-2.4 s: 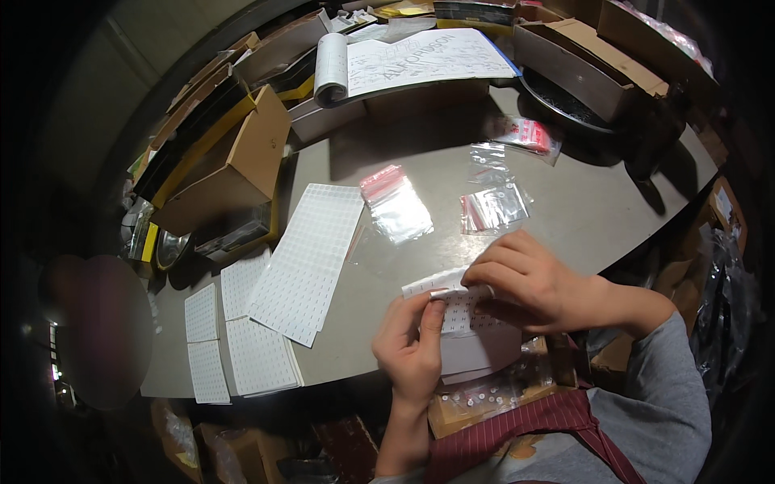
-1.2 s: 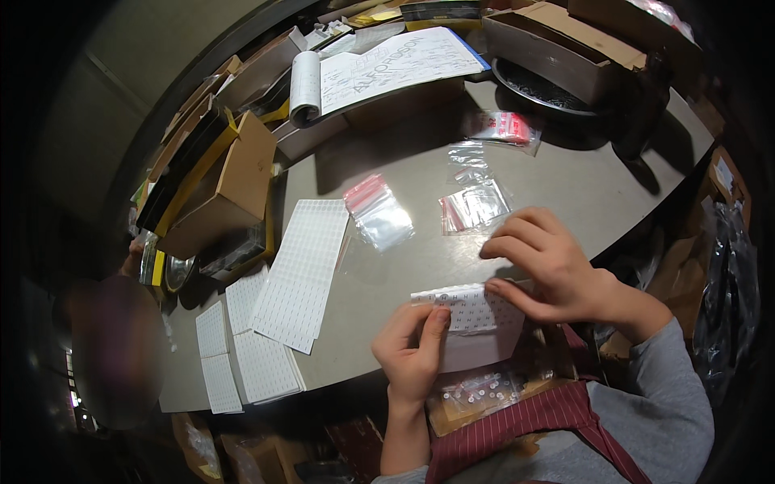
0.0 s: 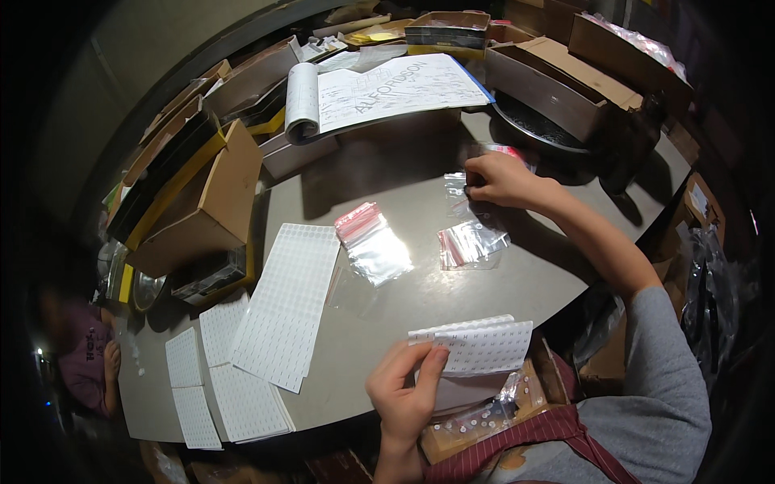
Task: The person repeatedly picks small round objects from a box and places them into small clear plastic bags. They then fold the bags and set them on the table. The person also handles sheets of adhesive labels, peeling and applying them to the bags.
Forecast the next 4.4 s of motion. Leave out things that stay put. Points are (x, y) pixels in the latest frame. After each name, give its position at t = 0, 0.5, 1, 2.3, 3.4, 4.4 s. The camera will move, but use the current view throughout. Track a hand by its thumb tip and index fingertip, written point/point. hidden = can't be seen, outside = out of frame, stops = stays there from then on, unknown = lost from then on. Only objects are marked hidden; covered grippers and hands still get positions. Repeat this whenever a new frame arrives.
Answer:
white sticker label sheets: (472, 357) (474, 354) (429, 394) (393, 431) (441, 384) (468, 384)
single small clear zip bag: (458, 194) (459, 189) (509, 213) (482, 404) hidden hidden
small pile of clear zip bags: (471, 243) (468, 236) (461, 220) stops
left hand: (439, 350)/(434, 352) (431, 352)/(428, 356) (350, 409)/(362, 413) (338, 453)/(346, 451) (432, 406)/(426, 396) (450, 408)/(449, 396)
right hand: (469, 193)/(474, 183) (476, 215)/(475, 192) (504, 198)/(498, 195) (510, 389)/(492, 382) (487, 377)/(475, 364) (495, 365)/(474, 342)

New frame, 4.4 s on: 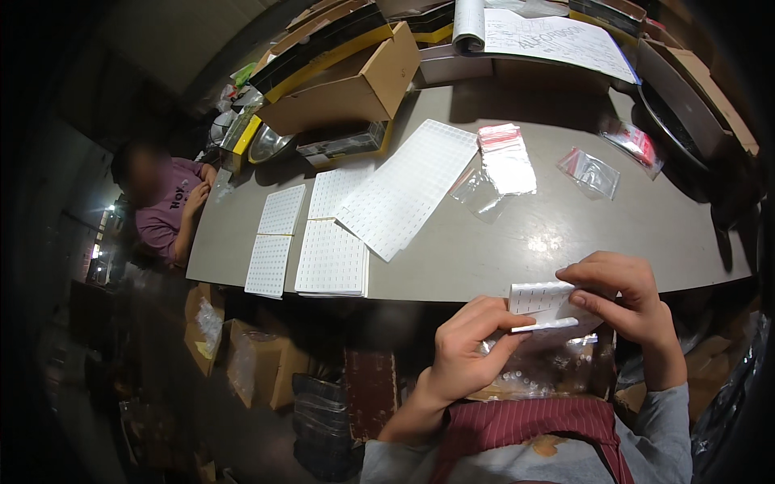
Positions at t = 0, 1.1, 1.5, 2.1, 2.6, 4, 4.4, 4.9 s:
white sticker label sheets: (545, 315) (542, 333) (545, 361) (548, 370) (552, 361) (548, 322) (546, 317) (547, 328)
left hand: (516, 334)/(523, 318) (508, 356)/(522, 344) (519, 403)/(521, 403) (517, 409)/(508, 410) (516, 394)/(509, 386) (507, 309)/(511, 295) (518, 304)/(519, 299) (530, 320)/(522, 324)
right hand: (575, 307)/(567, 276) (595, 330)/(591, 322) (605, 373)/(606, 365) (611, 398)/(618, 368) (599, 377)/(598, 353) (591, 271)/(582, 251) (605, 288)/(612, 264) (561, 344)/(574, 314)

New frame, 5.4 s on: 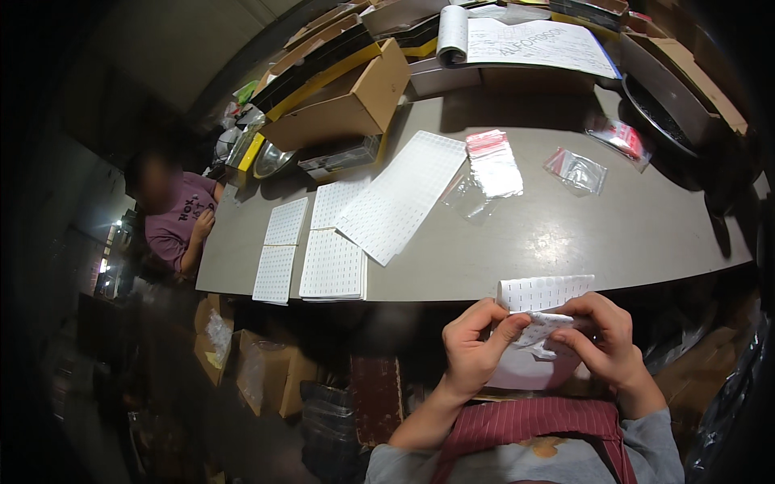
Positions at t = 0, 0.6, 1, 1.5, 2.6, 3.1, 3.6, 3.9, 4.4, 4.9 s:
white sticker label sheets: (542, 329) (536, 320) (465, 293) (457, 266) (445, 275) (449, 270) (449, 266) (449, 269) (448, 269) (443, 263)
clear zip bag with round stickers: hidden hidden hidden hidden (568, 338) (566, 337) (574, 358) hidden hidden hidden
left hand: (522, 320)/(517, 324) (517, 318)/(509, 318) (402, 284)/(405, 278) (393, 247)/(399, 240) (386, 253)/(393, 237) (381, 249)/(388, 237) (383, 252)/(389, 237) (383, 253)/(387, 238) (379, 253)/(386, 237) (374, 254)/(382, 239)
right hand: (558, 336)/(564, 314) (557, 328)/(562, 305) (604, 310)/(605, 292) (539, 372)/(525, 340) (577, 329)/(565, 316) (584, 331)/(570, 313) (595, 358)/(573, 334) (606, 360)/(580, 344) (575, 390)/(538, 375) (590, 408)/(565, 412)

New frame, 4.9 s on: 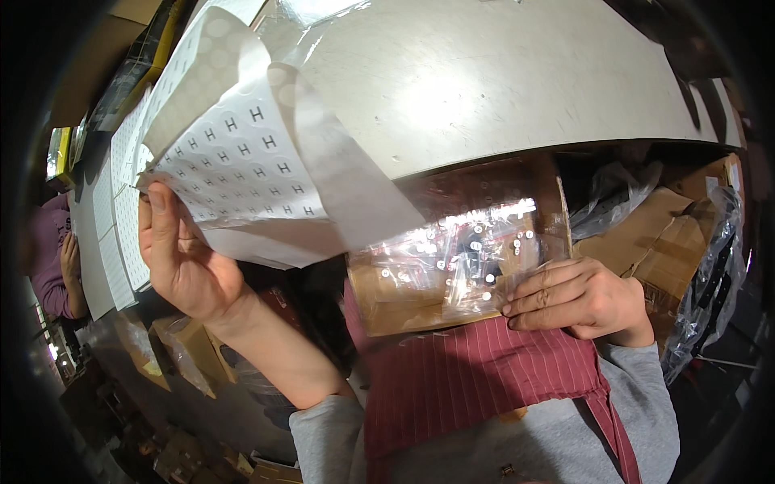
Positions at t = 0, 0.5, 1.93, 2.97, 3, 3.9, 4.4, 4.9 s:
white sticker label sheets: (260, 157) (260, 153) (267, 159) (270, 153) (271, 155) (278, 151) stops
clear zip bag with round stickers: (521, 288) (532, 232) (506, 209) hidden hidden hidden hidden hidden
clear zip bag with round stickers: hidden hidden hidden hidden hidden (513, 262) (544, 235) (528, 232)
left hand: (150, 203)/(154, 171) (149, 202)/(151, 172) (155, 200)/(159, 166) (161, 194)/(162, 158) (161, 195)/(161, 159) (166, 188)/(164, 157) stops
right hand: (553, 311)/(521, 324) (569, 234)/(534, 204) (522, 219)/(503, 199) (528, 224)/(516, 201) (528, 225)/(513, 200) (545, 244)/(539, 236) (573, 220)/(576, 215) (551, 219)/(548, 212)

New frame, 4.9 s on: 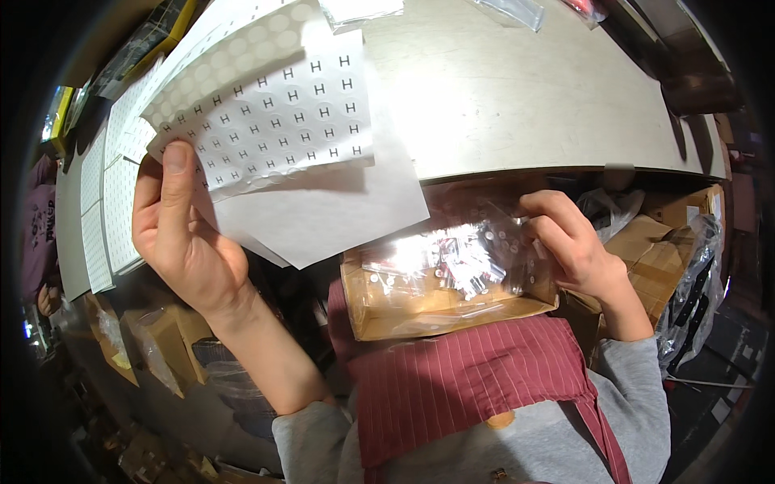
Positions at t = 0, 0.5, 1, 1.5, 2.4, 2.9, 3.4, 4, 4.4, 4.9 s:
clear zip bag with round stickers: hidden hidden hidden hidden (480, 221) (482, 244) hidden hidden hidden hidden
left hand: (163, 161)/(168, 133) (166, 165)/(169, 132) (171, 162)/(176, 132) (172, 153)/(176, 124) (173, 156)/(182, 127) (172, 151)/(180, 125) (172, 153)/(178, 124) (180, 150)/(184, 122) (175, 152)/(181, 123) (185, 149)/(193, 122)
right hand: (540, 237)/(539, 230) (533, 236)/(518, 212) (509, 271)/(492, 251) (456, 254)/(440, 235) (513, 232)/(475, 210) (534, 245)/(470, 210) (456, 335)/(446, 311) (495, 259)/(483, 244) (422, 262)/(424, 237) (466, 243)/(462, 234)

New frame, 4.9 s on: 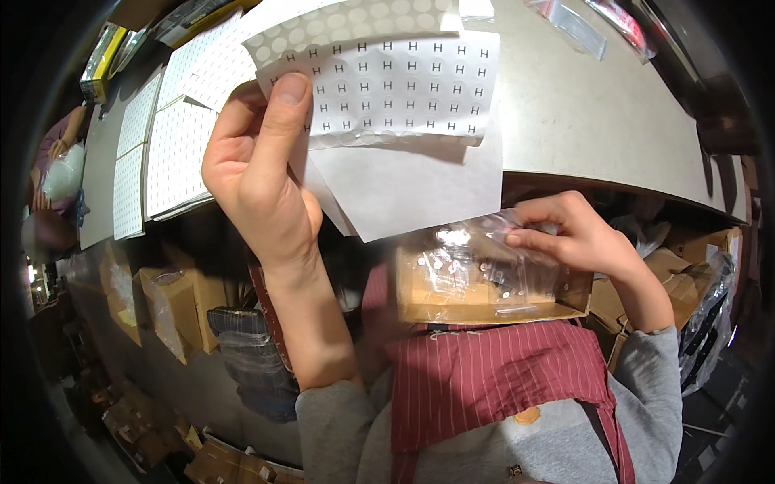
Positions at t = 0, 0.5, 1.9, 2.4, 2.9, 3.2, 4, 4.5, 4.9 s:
white sticker label sheets: (394, 121) (390, 111) (374, 127) (369, 123) (379, 118) (357, 105) (398, 117) (402, 129) (422, 139)
clear zip bag with round stickers: (499, 232) (526, 234) (572, 284) (570, 280) (562, 260) hidden hidden hidden hidden
left hand: (282, 89)/(290, 68) (278, 91)/(285, 73) (263, 109)/(265, 89) (257, 110)/(264, 91) (268, 105)/(273, 85) (254, 94)/(261, 69) (318, 97)/(322, 97) (346, 122)/(333, 95) (384, 146)/(370, 108)
right hand: (516, 242)/(511, 234) (560, 247)/(543, 236) (589, 303)/(580, 286) (591, 261)/(584, 264) (596, 256)/(589, 243) (576, 237)/(577, 215) (564, 243)/(562, 228) (536, 159)/(537, 99) (495, 140)/(498, 95)

